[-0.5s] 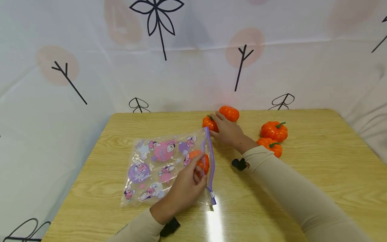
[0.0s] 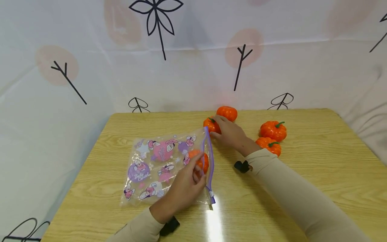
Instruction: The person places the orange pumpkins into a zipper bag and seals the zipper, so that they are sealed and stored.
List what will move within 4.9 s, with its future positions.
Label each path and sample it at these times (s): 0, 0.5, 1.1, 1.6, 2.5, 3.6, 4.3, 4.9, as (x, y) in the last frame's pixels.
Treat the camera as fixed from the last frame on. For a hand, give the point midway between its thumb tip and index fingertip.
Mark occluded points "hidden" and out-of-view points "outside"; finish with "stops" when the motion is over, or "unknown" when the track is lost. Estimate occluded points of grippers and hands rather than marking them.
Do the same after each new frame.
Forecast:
small orange pumpkin: (213, 126) (216, 133) (219, 141) (223, 148) (226, 151) (222, 156) (220, 160) (219, 162)
right hand: (217, 126) (220, 133) (224, 140) (227, 149) (230, 151) (226, 157) (224, 162) (221, 164)

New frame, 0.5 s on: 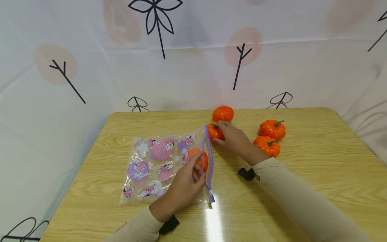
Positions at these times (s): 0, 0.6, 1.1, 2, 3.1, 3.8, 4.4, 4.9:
small orange pumpkin: (216, 132) (219, 140) (222, 147) (226, 150) (222, 154) (220, 159) (218, 161) (215, 160)
right hand: (220, 132) (223, 139) (226, 148) (230, 149) (225, 155) (224, 161) (220, 163) (219, 160)

